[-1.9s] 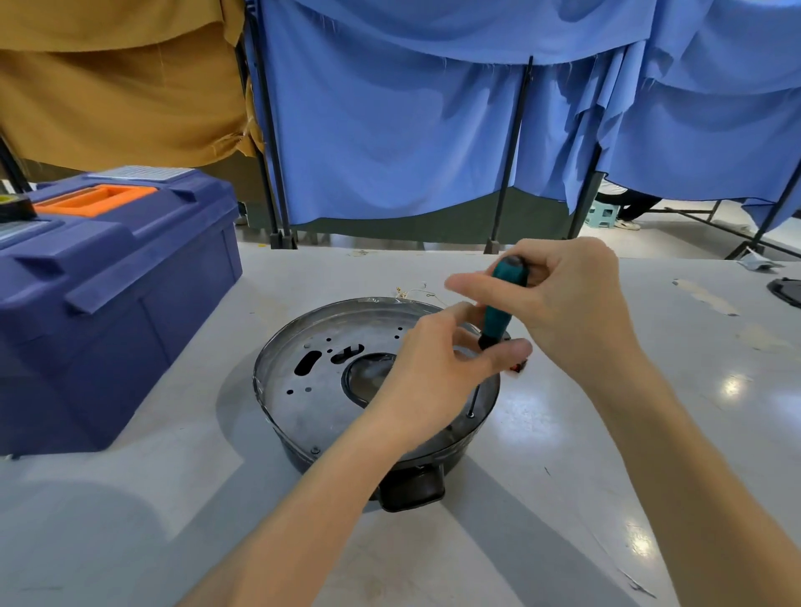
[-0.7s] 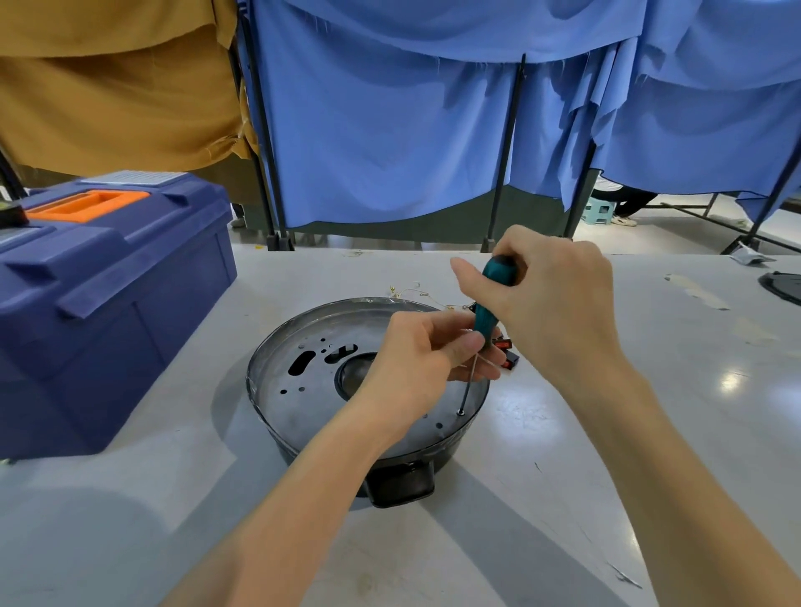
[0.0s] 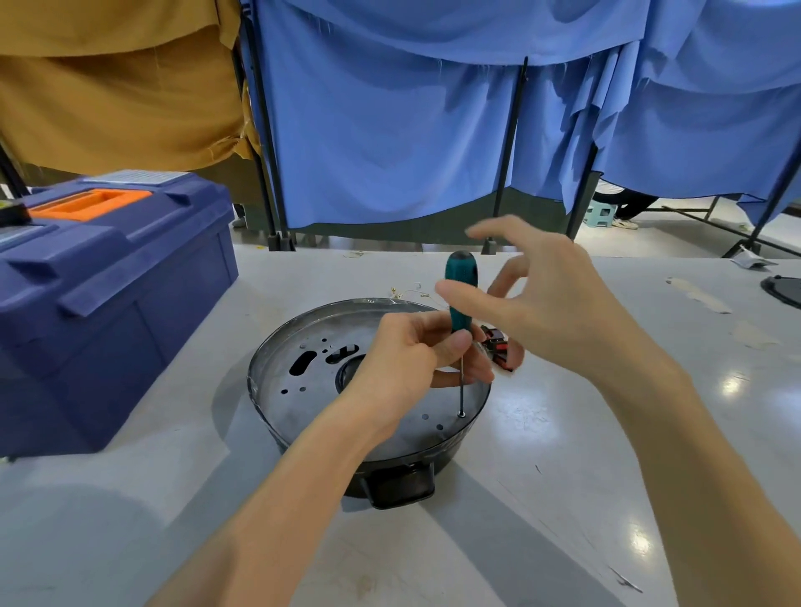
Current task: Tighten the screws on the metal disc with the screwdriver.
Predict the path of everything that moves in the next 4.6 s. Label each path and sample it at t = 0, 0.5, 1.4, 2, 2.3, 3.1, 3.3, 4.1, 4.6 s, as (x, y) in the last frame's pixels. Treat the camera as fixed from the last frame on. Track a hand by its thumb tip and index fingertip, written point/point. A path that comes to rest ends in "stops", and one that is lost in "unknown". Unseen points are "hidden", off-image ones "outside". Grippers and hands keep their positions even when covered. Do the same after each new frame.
teal-handled screwdriver: (462, 328) (480, 339) (478, 331) (470, 336) (472, 336) (475, 333) (488, 335) (492, 337) (483, 330)
left hand: (462, 338)/(482, 341) (474, 385)/(486, 356) (492, 332)/(497, 340) (489, 345)/(499, 353) (483, 347)/(503, 352) (479, 344)/(505, 350) (495, 364)/(516, 360) (498, 364)/(492, 370) (487, 343)/(501, 348)
right hand: (440, 279)/(461, 260) (465, 291)/(479, 282) (434, 261)/(496, 290) (455, 266)/(490, 297) (440, 293)/(467, 297) (470, 286)/(454, 275) (452, 208)/(476, 279) (524, 234)/(504, 270) (470, 210)/(510, 267)

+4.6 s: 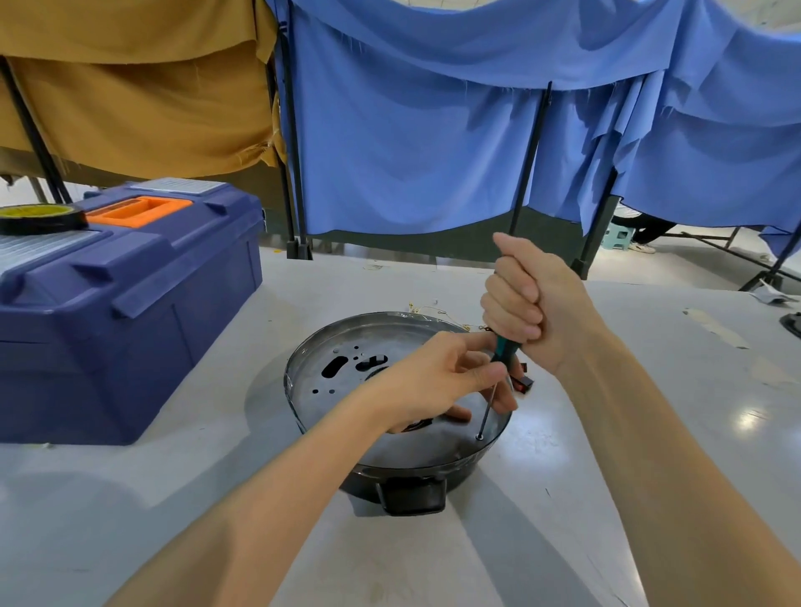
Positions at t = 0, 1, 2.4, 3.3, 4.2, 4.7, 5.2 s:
left hand: (506, 366)/(519, 372) (502, 367)/(520, 371) (505, 364)/(526, 366) (506, 349)/(525, 364) (510, 349)/(524, 385) (497, 348)/(519, 371) (501, 356)/(521, 372)
right hand: (497, 239)/(534, 297) (479, 225)/(517, 297) (515, 243)/(491, 302) (505, 238)/(495, 303) (485, 226)/(516, 300) (496, 233)/(506, 295) (502, 249)/(486, 302)

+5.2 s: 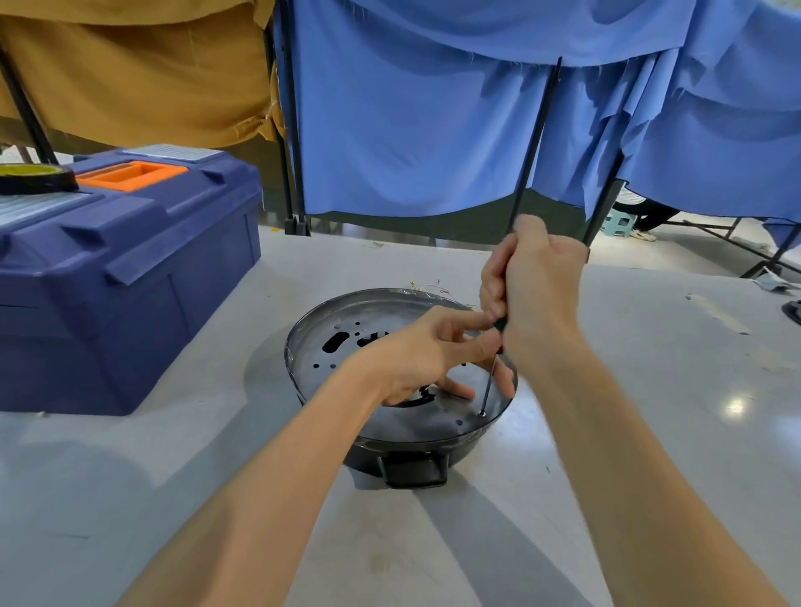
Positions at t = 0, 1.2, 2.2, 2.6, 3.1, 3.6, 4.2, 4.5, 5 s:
left hand: (509, 332)/(528, 349) (499, 331)/(516, 351) (507, 330)/(528, 346) (517, 335)/(538, 333) (510, 327)/(534, 338) (508, 335)/(531, 343) (515, 341)/(533, 339) (506, 340)/(528, 354) (511, 340)/(529, 354)
right hand: (513, 221)/(495, 276) (479, 208)/(476, 273) (514, 215)/(492, 273) (546, 214)/(501, 279) (535, 218)/(510, 277) (509, 219)/(514, 277) (525, 225)/(519, 279) (495, 203)/(492, 279) (502, 211)/(498, 272)

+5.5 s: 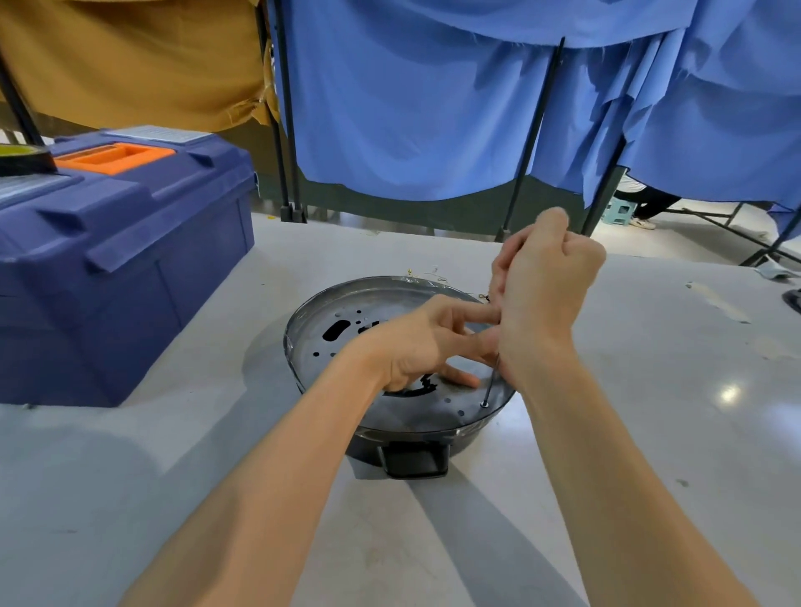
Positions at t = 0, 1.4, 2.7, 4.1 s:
teal-handled screwdriver: (501, 338) (574, 316) (585, 422) (597, 420)
round black base with metal disc: (399, 368) (399, 368) (427, 323) (427, 376)
left hand: (509, 338)/(531, 332) (495, 337)/(509, 354) (497, 317)/(459, 331) (400, 298)/(389, 308)
right hand: (536, 216)/(498, 268) (653, 227)/(642, 255) (522, 333)/(514, 350) (540, 367)/(542, 364)

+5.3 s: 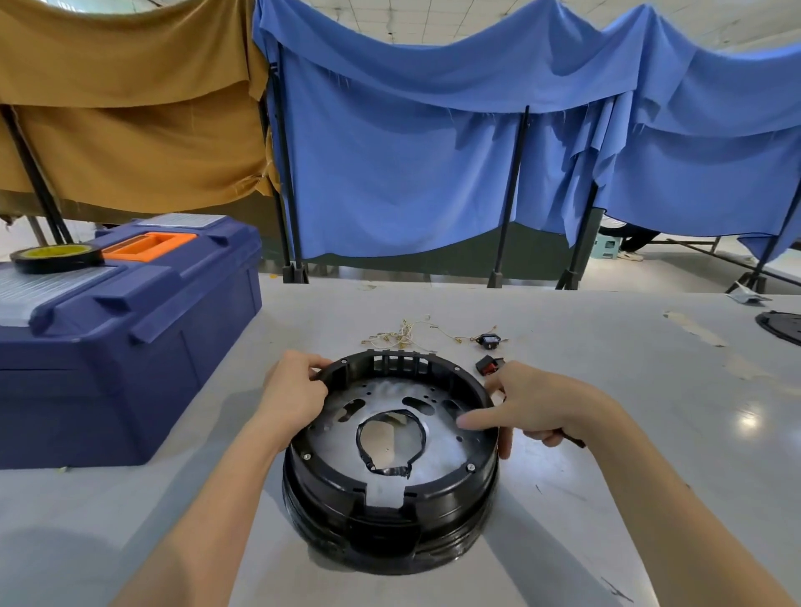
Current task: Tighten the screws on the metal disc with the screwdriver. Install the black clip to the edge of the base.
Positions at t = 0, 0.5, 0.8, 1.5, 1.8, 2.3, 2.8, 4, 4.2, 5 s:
teal-handled screwdriver: (576, 441) (574, 412) (574, 397) (498, 381) (501, 394) (501, 398) (501, 398) hidden hidden hidden
round black base with metal disc: (392, 454) (413, 455) (411, 456) (411, 467) (411, 466) (411, 464) (411, 464) (420, 480) (428, 480) (485, 476)
black clip with red rocker switch: (510, 390) (510, 390) (510, 390) (510, 390) (510, 390) (510, 390) (512, 385) (372, 357) (378, 365) (377, 387)
left hand: (311, 390)/(341, 369) (364, 377)/(345, 350) (340, 382)/(354, 364) (348, 384)/(364, 364) (349, 385)/(365, 367) (357, 384)/(371, 368) (360, 383)/(370, 367) (372, 357)/(389, 349) (379, 374)/(384, 347) (378, 401)/(387, 378)
right hand: (459, 421)/(491, 420) (462, 366)/(454, 349) (522, 317)/(518, 340) (500, 361)/(515, 367) (486, 393)/(498, 388) (504, 362)/(519, 360) (508, 371)/(509, 374) (469, 407)/(472, 396) (479, 397)/(459, 399) (489, 381)/(470, 369)

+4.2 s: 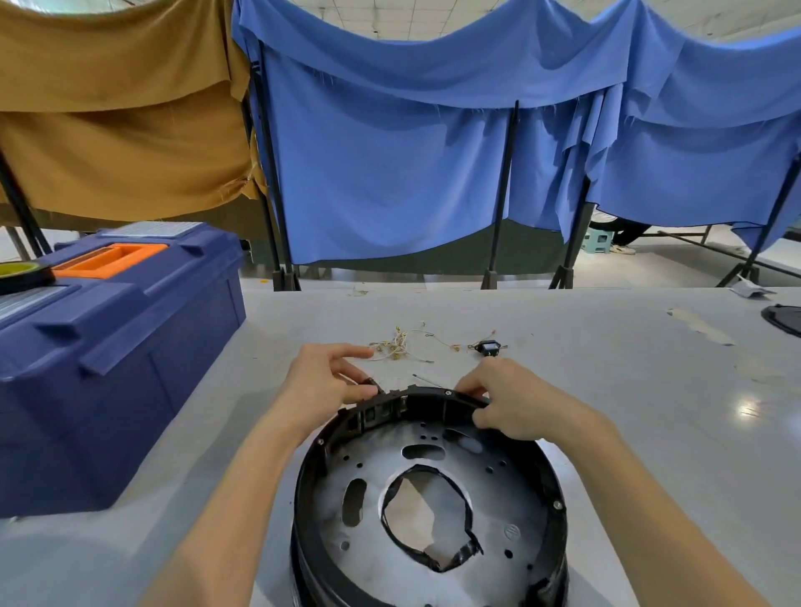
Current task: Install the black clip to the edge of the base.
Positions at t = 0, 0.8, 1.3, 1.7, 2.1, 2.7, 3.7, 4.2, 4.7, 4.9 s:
round black base with metal disc: (429, 513) (492, 506) (490, 517) (490, 525) (491, 527) (492, 529) (483, 517) (481, 516) (480, 524) (480, 524)
black clip with red rocker switch: (369, 387) (369, 414) (372, 423) (377, 424) (382, 431) (392, 433) hidden hidden (379, 451) (379, 451)
black clip with red rocker switch: (514, 397) (514, 397) (514, 397) (514, 397) (514, 397) (514, 397) (514, 397) (517, 394) (414, 374) (381, 413)
left hand: (372, 393)/(376, 363) (371, 425)/(380, 400) (369, 428)/(376, 412) (371, 436)/(376, 413) (374, 424)/(378, 426) (400, 441)/(400, 440) (403, 439)/(406, 397) (401, 437)/(405, 397) (410, 409)/(397, 367) (415, 430)/(407, 380)
right hand: (482, 415)/(461, 418) (492, 397)/(471, 384) (411, 417)/(396, 384) (412, 422)/(390, 391) (426, 415)/(391, 391) (440, 414)/(391, 394) (522, 381)/(519, 367) (533, 398)/(522, 395) (430, 376)/(431, 361) (402, 408)/(407, 391)

